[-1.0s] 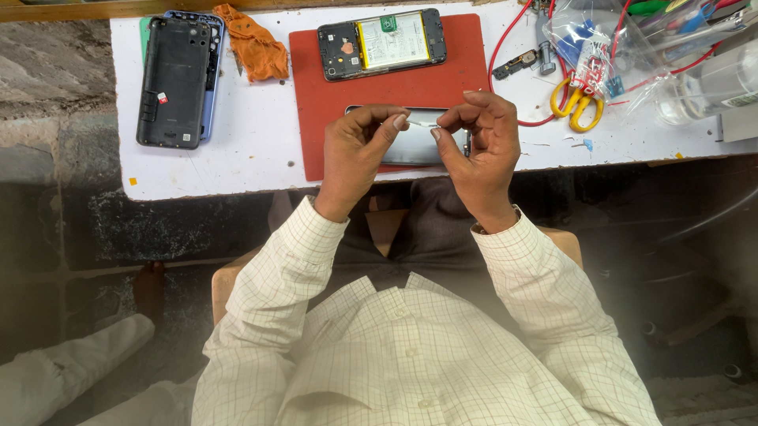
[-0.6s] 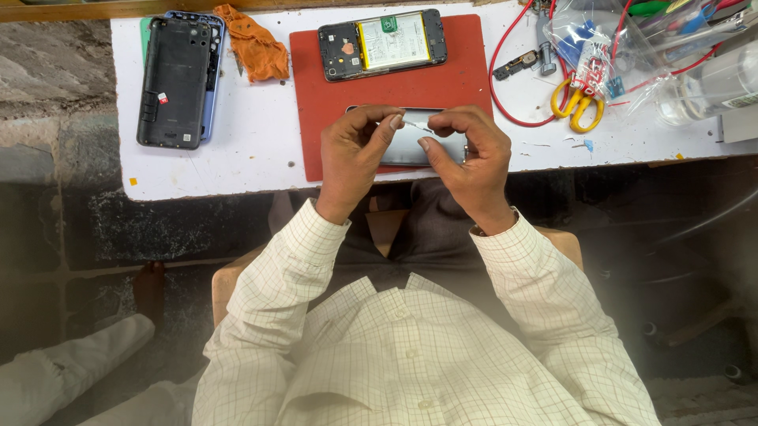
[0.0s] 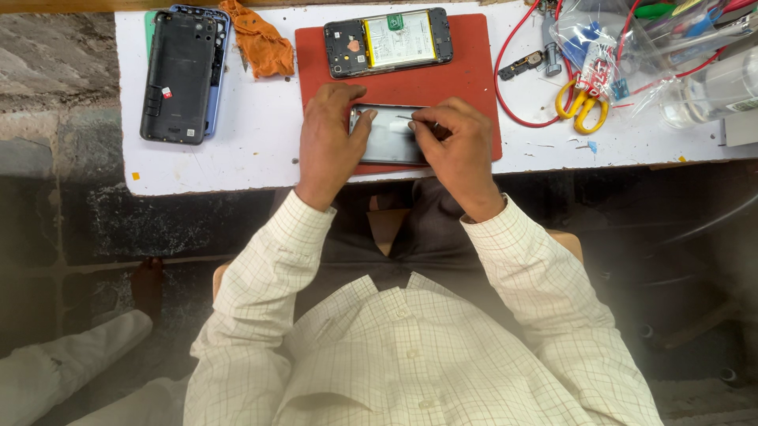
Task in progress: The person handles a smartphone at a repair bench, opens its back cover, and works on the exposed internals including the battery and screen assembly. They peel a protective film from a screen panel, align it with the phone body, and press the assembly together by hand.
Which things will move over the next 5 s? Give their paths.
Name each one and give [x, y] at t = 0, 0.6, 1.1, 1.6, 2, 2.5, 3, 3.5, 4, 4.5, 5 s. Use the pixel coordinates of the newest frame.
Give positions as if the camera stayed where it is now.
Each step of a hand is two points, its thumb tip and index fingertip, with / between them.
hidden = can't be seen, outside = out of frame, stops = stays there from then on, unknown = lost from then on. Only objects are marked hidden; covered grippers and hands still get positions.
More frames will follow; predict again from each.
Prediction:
small thin silver strip: [404, 117] [388, 109] [392, 111] [393, 112] [388, 111] [385, 113] hidden hidden hidden hidden hidden
left hand: [371, 115]/[362, 93] [371, 106]/[370, 101] [384, 112]/[383, 104] stops
right hand: [415, 123]/[414, 115] [401, 117]/[406, 114] [399, 118]/[405, 116] [404, 115]/[410, 110] [401, 112]/[403, 110] [398, 115]/[401, 110] [400, 113]/[403, 106] [397, 112]/[405, 107] [424, 114]/[425, 105] [414, 110]/[419, 107] [412, 110]/[418, 106]

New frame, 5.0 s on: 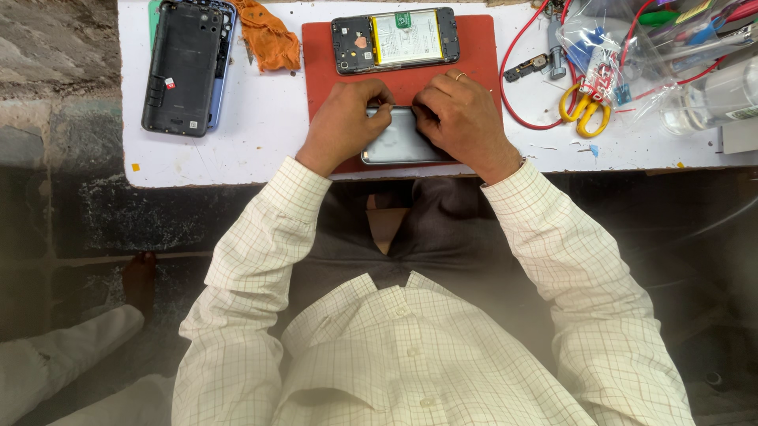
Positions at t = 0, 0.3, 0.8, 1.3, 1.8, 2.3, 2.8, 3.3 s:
dark phone back cover with silver-grey inside: [413, 136] [413, 136] [453, 168] [445, 174] [411, 147] [413, 140] [423, 133] [425, 130]
left hand: [388, 107]/[387, 104] [393, 120]/[387, 117] [420, 168]/[407, 181] [416, 164]/[401, 175] [392, 109]/[389, 99] [396, 116]/[374, 106] [402, 110]/[379, 96] [399, 120]/[374, 103]
right hand: [417, 109]/[423, 104] [427, 106]/[432, 104] [465, 146]/[493, 173] [460, 146]/[489, 173] [431, 105]/[439, 95] [412, 108]/[415, 89] [419, 108]/[430, 98] [440, 126]/[474, 81]

